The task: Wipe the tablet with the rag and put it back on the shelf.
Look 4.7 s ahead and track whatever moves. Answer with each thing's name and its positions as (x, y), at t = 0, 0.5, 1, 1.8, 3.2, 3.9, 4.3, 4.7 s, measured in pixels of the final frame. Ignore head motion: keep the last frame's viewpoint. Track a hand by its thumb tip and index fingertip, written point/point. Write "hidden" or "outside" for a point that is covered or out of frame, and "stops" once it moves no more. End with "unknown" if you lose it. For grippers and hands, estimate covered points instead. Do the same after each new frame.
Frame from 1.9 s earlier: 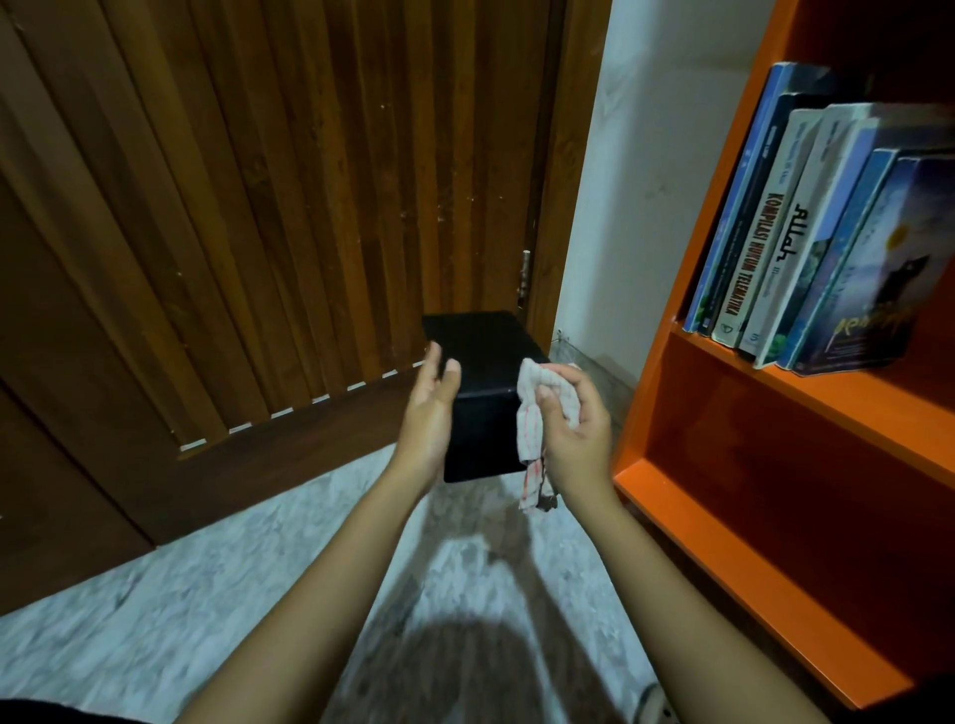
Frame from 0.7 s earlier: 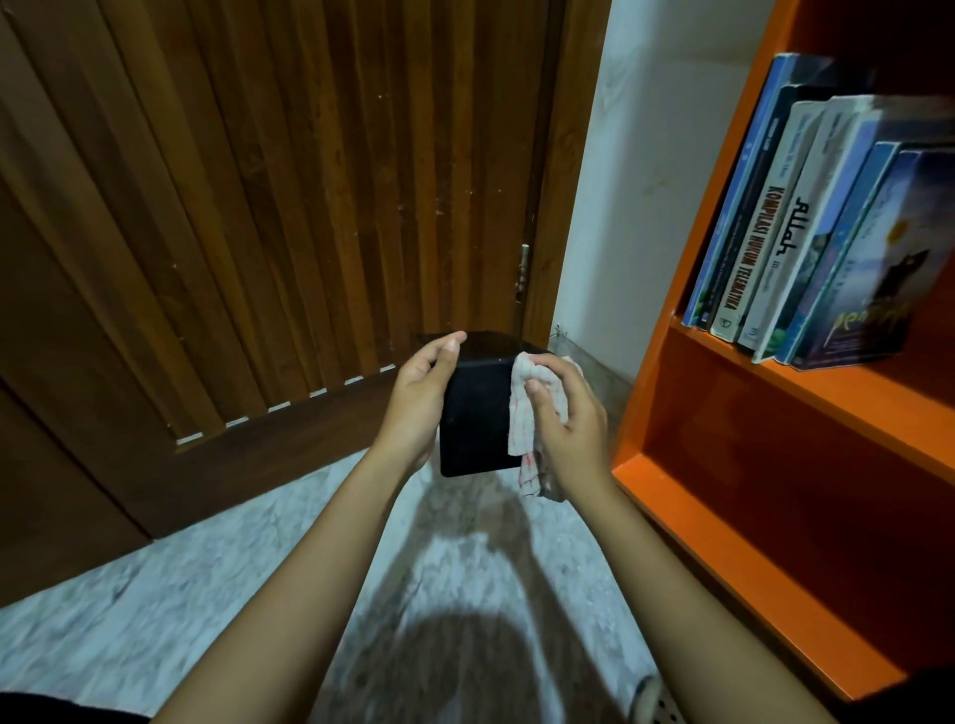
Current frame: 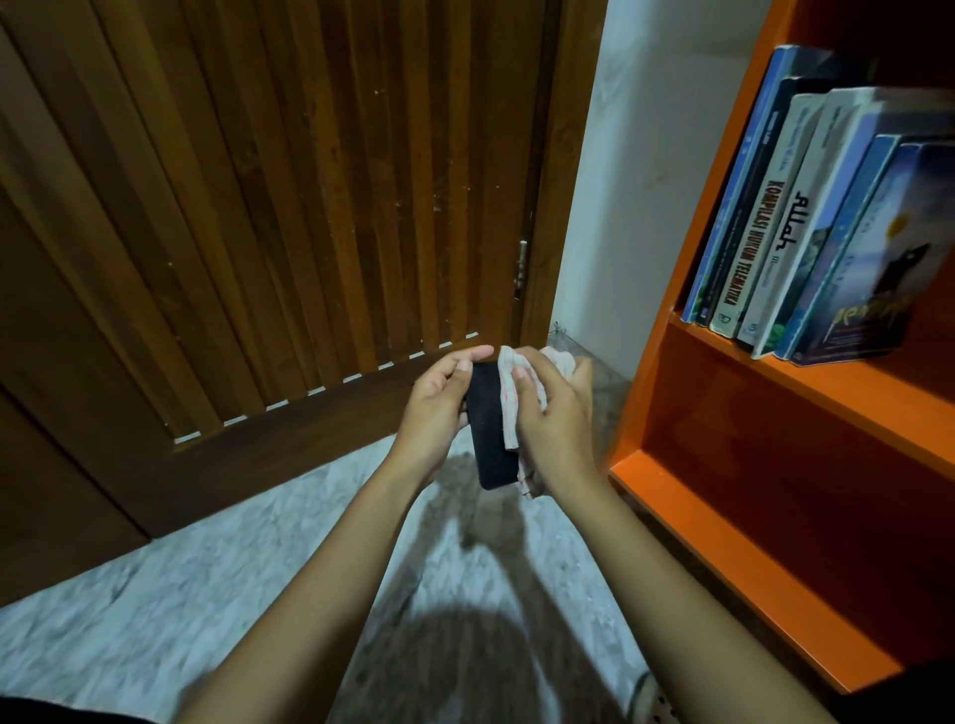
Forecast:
black L-shaped bookend (tablet): (489, 418) (504, 399) (487, 395) (490, 468) (881, 229) outside outside outside
white rag with red stripes: (516, 400) (569, 404) (569, 468) (536, 599) hidden hidden hidden hidden
bunch of books: (818, 216) (818, 216) (818, 216) (818, 216) (818, 216) (818, 216) (818, 216) (772, 238)
left hand: (467, 360)/(494, 353) (452, 357)/(477, 342) (423, 352)/(447, 341) (456, 437)/(466, 432) (939, 497)/outside outside (868, 233)/(742, 190) (890, 267)/(721, 199)
right hand: (525, 363)/(516, 348) (573, 375)/(568, 360) (566, 443)/(558, 426) (535, 572)/(533, 548) outside outside outside outside

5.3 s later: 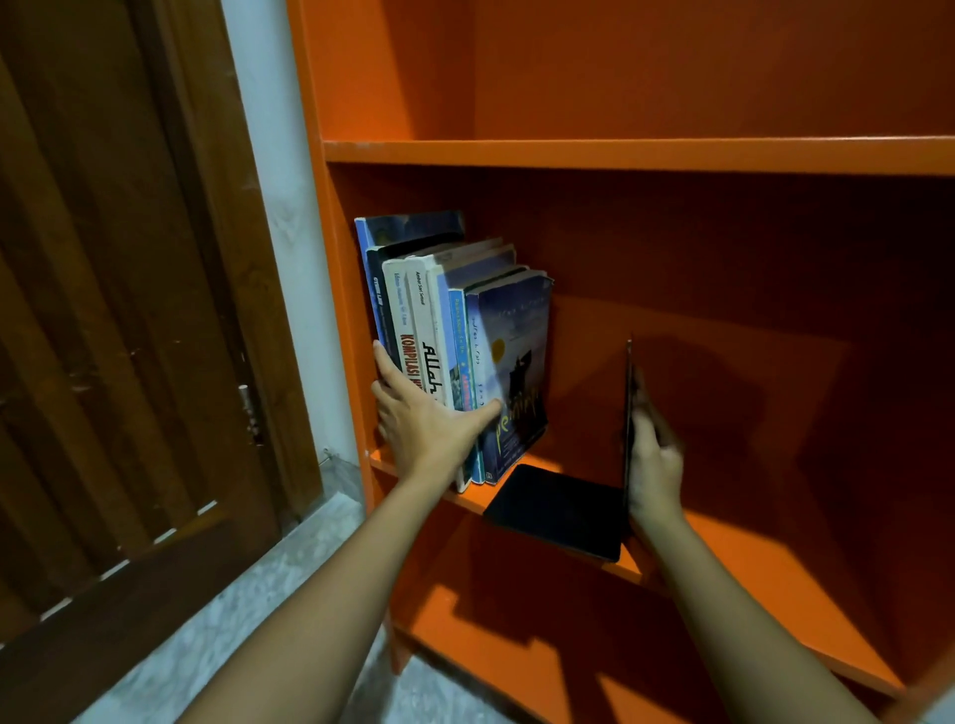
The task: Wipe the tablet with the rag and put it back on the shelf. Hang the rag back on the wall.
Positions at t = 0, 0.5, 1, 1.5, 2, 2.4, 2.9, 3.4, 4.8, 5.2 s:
black L-shaped bookend (tablet): (622, 481) (536, 423) (523, 408) (493, 389) (487, 393) (488, 378) (502, 367) hidden hidden hidden
bunch of books: (455, 351) (452, 343) (426, 352) (417, 336) (431, 335) (439, 340) stops
left hand: (503, 398)/(376, 340) (496, 387)/(372, 303) (477, 399)/(374, 334) (439, 381)/(378, 318) (444, 384)/(393, 324) (426, 411)/(393, 340) (308, 688)/(295, 651) outside outside unknown
right hand: (626, 402)/(614, 408) (551, 377)/(556, 364) (524, 375)/(516, 377) (490, 371)/(484, 376) (486, 372)/(499, 355) (469, 422)/(483, 385) (379, 693)/(380, 670) outside outside unknown

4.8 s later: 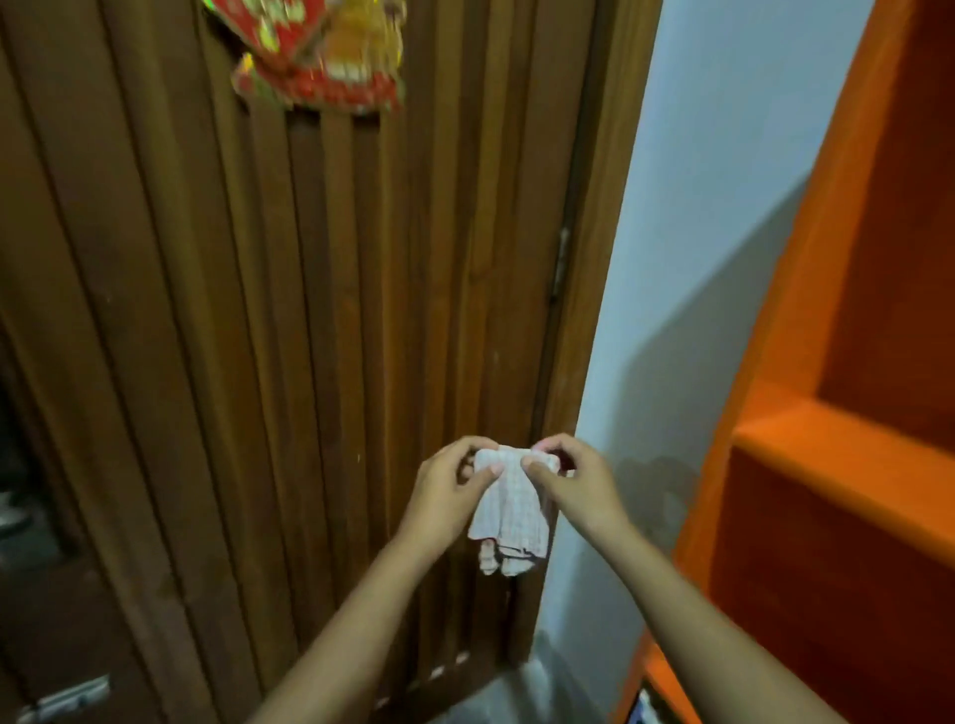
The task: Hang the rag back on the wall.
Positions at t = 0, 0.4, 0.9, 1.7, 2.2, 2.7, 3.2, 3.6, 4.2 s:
white rag with red stripes: (510, 505) (569, 380) hidden hidden hidden hidden hidden hidden hidden
left hand: (499, 461)/(500, 450) (583, 328)/(589, 314) outside unknown
right hand: (524, 459)/(529, 459) (607, 328)/(613, 332) outside unknown

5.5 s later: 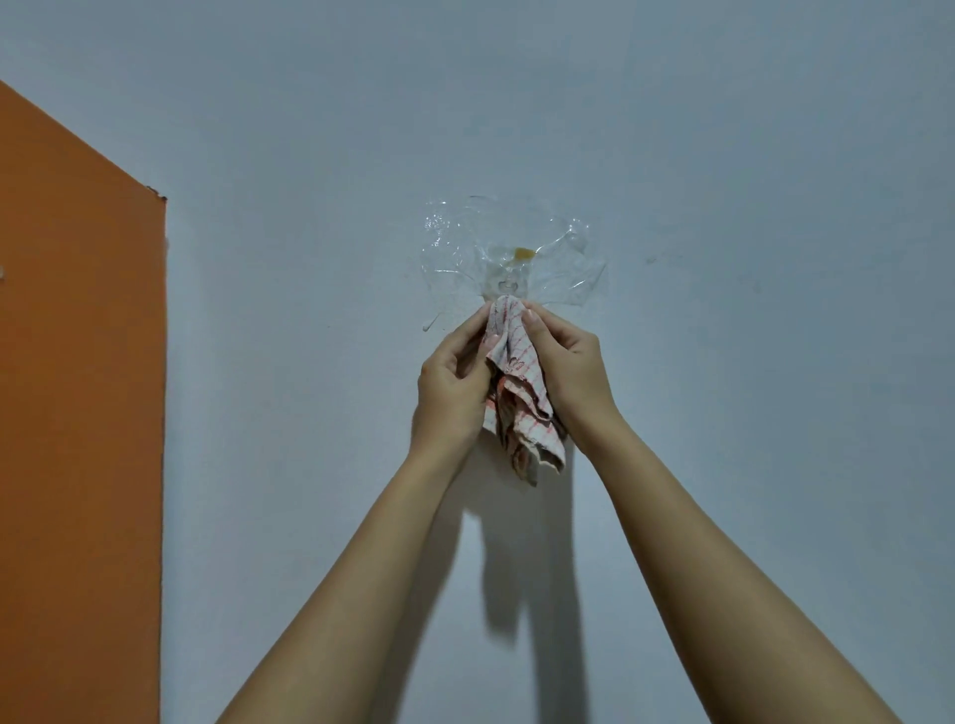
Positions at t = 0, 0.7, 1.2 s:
left hand: (503, 339)/(496, 302) (487, 348)/(491, 312) (473, 335)/(471, 333)
right hand: (522, 315)/(503, 297) (523, 324)/(504, 321) (563, 344)/(550, 335)

